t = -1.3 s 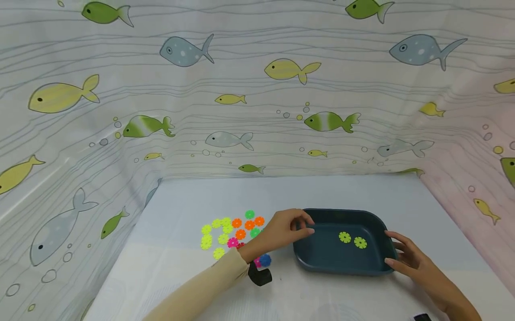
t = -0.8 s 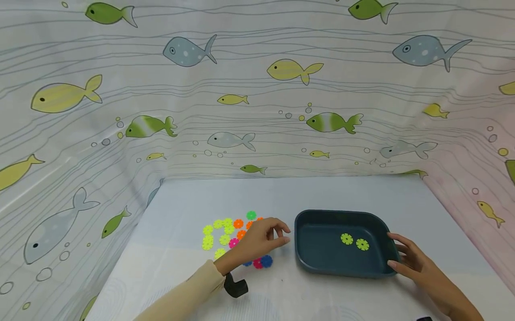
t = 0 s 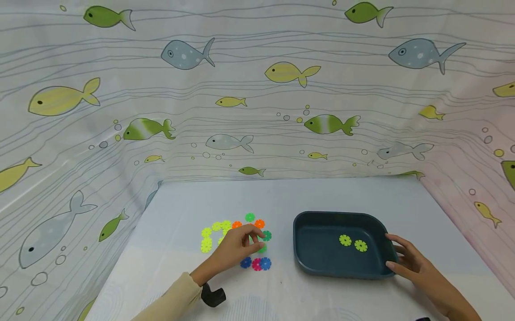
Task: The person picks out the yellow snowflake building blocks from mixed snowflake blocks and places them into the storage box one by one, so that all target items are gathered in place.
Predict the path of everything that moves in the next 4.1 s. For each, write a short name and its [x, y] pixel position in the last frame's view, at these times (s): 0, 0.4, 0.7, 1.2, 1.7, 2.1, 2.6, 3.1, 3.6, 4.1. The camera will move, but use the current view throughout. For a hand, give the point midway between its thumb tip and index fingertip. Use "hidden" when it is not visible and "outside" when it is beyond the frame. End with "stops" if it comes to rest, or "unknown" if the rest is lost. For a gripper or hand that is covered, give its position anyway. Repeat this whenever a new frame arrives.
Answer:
yellow snowflake block: [219, 256] [219, 256] [219, 256] [219, 256] [219, 256] [219, 257] [217, 259] [218, 254] [222, 250] [228, 246]
left hand: [259, 243] [246, 244] [239, 246] [221, 247] [216, 255] [216, 260] [215, 262] [216, 258] [219, 254] [225, 249]

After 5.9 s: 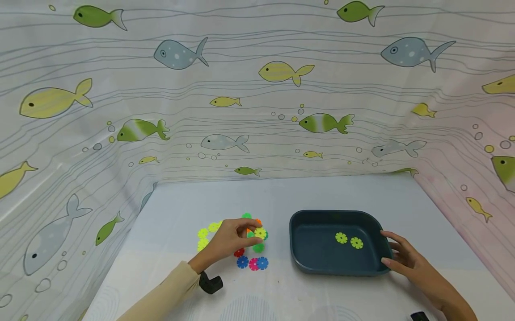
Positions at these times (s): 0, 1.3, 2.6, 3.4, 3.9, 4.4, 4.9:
yellow snowflake block: [261, 234] [291, 228] [327, 232] [337, 243] [330, 246] stops
left hand: [257, 236] [289, 230] [325, 236] [334, 246] [334, 246] [325, 237] [306, 230]

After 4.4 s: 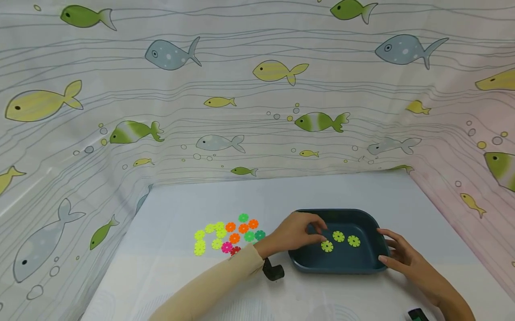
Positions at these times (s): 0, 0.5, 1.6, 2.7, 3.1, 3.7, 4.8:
left hand: [322, 236] [303, 230] [254, 234] [219, 227] stops

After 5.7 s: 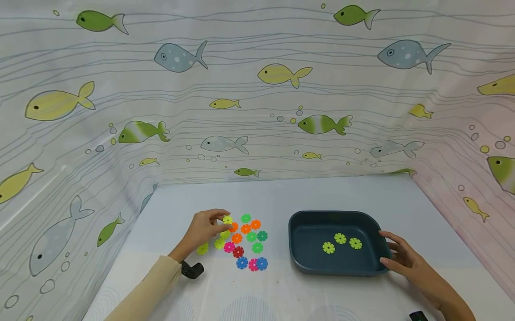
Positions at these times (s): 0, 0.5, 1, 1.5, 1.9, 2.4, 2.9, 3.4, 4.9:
yellow snowflake block: [228, 219] [233, 219] [238, 220] [246, 220] [256, 220] [265, 220] [274, 221] [285, 223] [319, 228]
left hand: [226, 223] [231, 222] [236, 223] [244, 224] [253, 223] [263, 223] [272, 224] [284, 226] [317, 232]

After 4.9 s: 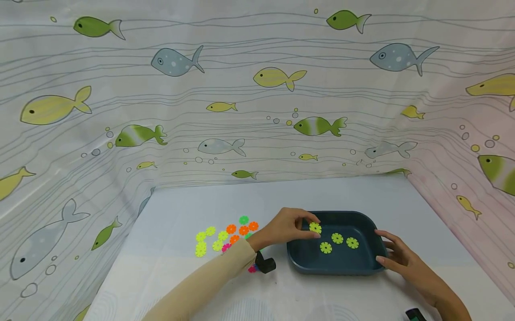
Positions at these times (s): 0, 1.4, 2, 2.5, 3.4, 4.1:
left hand: [314, 232] [324, 234] [311, 227] [296, 229] [261, 236] [236, 237]

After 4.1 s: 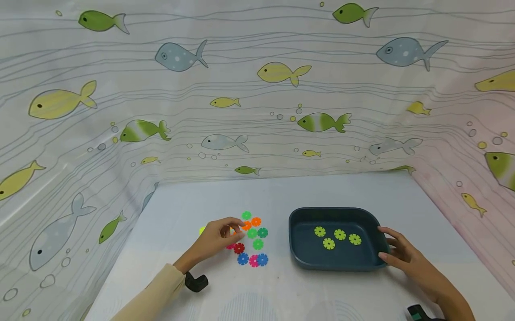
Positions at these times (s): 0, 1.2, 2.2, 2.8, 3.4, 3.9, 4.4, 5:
yellow snowflake block: [203, 231] [203, 231] [204, 230] [205, 229] [207, 226] [216, 227] [224, 227] [231, 227]
left hand: [238, 233] [208, 229] [201, 232] [203, 231] [205, 228] [214, 229] [221, 229] [228, 229]

